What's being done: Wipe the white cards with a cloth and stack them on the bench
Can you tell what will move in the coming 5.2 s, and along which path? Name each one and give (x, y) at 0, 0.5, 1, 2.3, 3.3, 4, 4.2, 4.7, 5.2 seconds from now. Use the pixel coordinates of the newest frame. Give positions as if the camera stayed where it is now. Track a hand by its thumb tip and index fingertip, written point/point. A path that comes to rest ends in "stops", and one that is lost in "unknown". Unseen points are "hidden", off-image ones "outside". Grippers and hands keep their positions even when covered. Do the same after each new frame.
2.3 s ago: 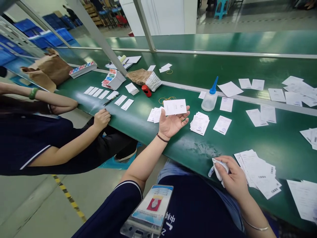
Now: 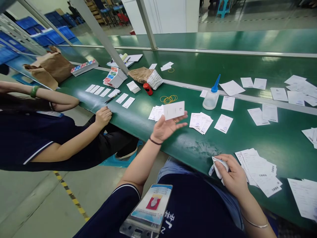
white cloth: (219, 167) (217, 167) (218, 166) (218, 167) (217, 167) (216, 159) (212, 160) (201, 162) (202, 163)
white card: (197, 121) (197, 121) (197, 121) (162, 114) (163, 118) stops
white card: hidden hidden hidden (201, 122) (188, 113) (205, 153) (203, 154) (206, 150) (206, 151)
left hand: (165, 114)/(177, 103) (179, 128)/(178, 104) (193, 132)/(200, 107) (167, 123)/(163, 101) (175, 111)/(195, 108) (207, 169)/(213, 141) (193, 141)/(214, 142) (196, 138)/(214, 136) (198, 140)/(212, 135)
right hand: (216, 162)/(213, 159) (216, 161)/(213, 158) (216, 161)/(213, 158) (216, 162)/(212, 159) (215, 162)/(212, 159) (216, 156)/(212, 151) (212, 157)/(208, 152) (204, 160)/(198, 157) (203, 157)/(198, 156)

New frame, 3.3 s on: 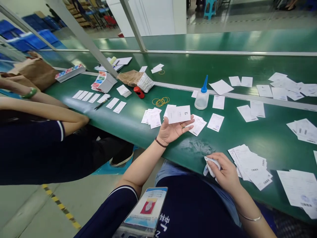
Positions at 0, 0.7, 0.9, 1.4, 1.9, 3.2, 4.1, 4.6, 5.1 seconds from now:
white cloth: (212, 166) (209, 159) (205, 160) (195, 163) (196, 163) (192, 157) (198, 154) (192, 157) (198, 157)
white card: (179, 114) (199, 153) (197, 155) (200, 151) (200, 151) (199, 147) stops
left hand: (166, 114)/(187, 109) (200, 170)/(206, 140) (186, 142)/(207, 142) (190, 139)/(207, 135) (192, 141)/(205, 134) (192, 142)/(200, 131) (193, 143)/(198, 132) (193, 143)/(198, 131) (194, 142)/(201, 130)
right hand: (209, 162)/(206, 158) (209, 155)/(205, 151) (206, 156)/(201, 153) (198, 160)/(192, 158) (197, 158)/(192, 157) (196, 155)/(191, 154) (199, 153)/(194, 150) (196, 156)/(191, 155) (198, 154)/(194, 152)

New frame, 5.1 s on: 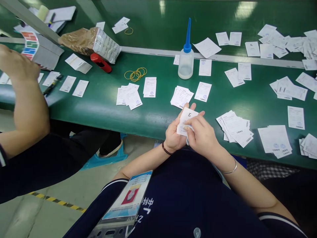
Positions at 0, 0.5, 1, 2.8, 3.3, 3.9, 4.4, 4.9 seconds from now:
white cloth: (188, 131) (202, 132) (202, 136) (207, 145) stops
white card: (187, 122) (185, 119) (183, 118) (146, 64) (131, 16) (133, 22) stops
white card: (181, 97) (181, 97) (181, 97) (181, 97) (181, 97) (183, 98) (183, 98) (158, 78)
left hand: (182, 116)/(189, 102) (180, 111)/(189, 99) (179, 111)/(188, 98) (141, 64)/(134, 54) (130, 29)/(118, 15) (178, 111)/(194, 85) (180, 111)/(193, 83) (139, 77)/(167, 72)
right hand: (188, 128)/(183, 127) (199, 123)/(197, 124) (201, 127)/(199, 127) (206, 139)/(203, 137) (207, 136)/(204, 134) (208, 138)/(206, 135) stops

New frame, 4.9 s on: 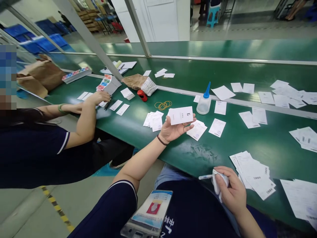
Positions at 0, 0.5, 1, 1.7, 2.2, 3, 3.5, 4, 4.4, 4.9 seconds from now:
white card: (181, 116) (158, 119) (156, 123) (156, 123) hidden hidden hidden hidden hidden hidden
white card: (197, 130) (197, 130) (197, 131) (180, 115) (159, 115) (159, 125) stops
white card: hidden hidden hidden (198, 131) (198, 131) (200, 133) (201, 132) (202, 132) (199, 125) (185, 125)
left hand: (168, 115)/(188, 110) (166, 128)/(158, 108) (193, 144)/(206, 121) (167, 112)/(187, 110) (160, 123)/(158, 105) (195, 143)/(205, 120) (196, 144)/(209, 121) (196, 141)/(214, 123) (201, 137)/(208, 112) (169, 119)/(193, 114)

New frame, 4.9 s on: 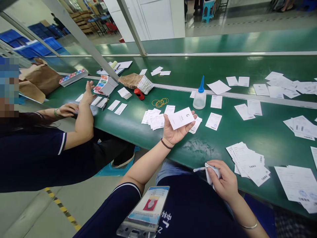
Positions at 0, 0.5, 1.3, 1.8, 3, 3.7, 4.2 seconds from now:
white card: (181, 118) (160, 120) (158, 121) (158, 121) hidden hidden hidden
white card: hidden (193, 123) (192, 119) (183, 131) (149, 119) stops
left hand: (166, 114)/(189, 108) (168, 126)/(162, 111) (186, 124)/(185, 124) (170, 129)/(173, 129) (153, 120)/(145, 114) (177, 118)/(171, 107) (186, 122)/(189, 104)

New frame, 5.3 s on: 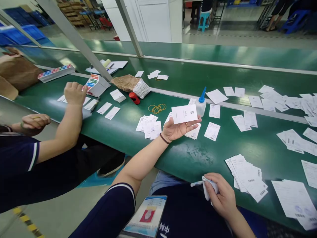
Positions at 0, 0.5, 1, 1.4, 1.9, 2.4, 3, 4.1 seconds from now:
white card: (184, 114) (159, 131) (158, 129) (158, 129) (158, 129) hidden hidden hidden
white card: (193, 131) (193, 131) (196, 129) (182, 114) (156, 112) (153, 126) stops
white card: hidden hidden hidden (193, 130) (193, 130) (193, 130) (192, 132) (169, 125)
left hand: (174, 116)/(196, 110) (170, 137)/(171, 116) (191, 139)/(200, 117) (179, 119)/(187, 109) (155, 120)/(160, 109) (187, 141)/(193, 121) (188, 142)/(195, 123) (159, 127)/(175, 127)

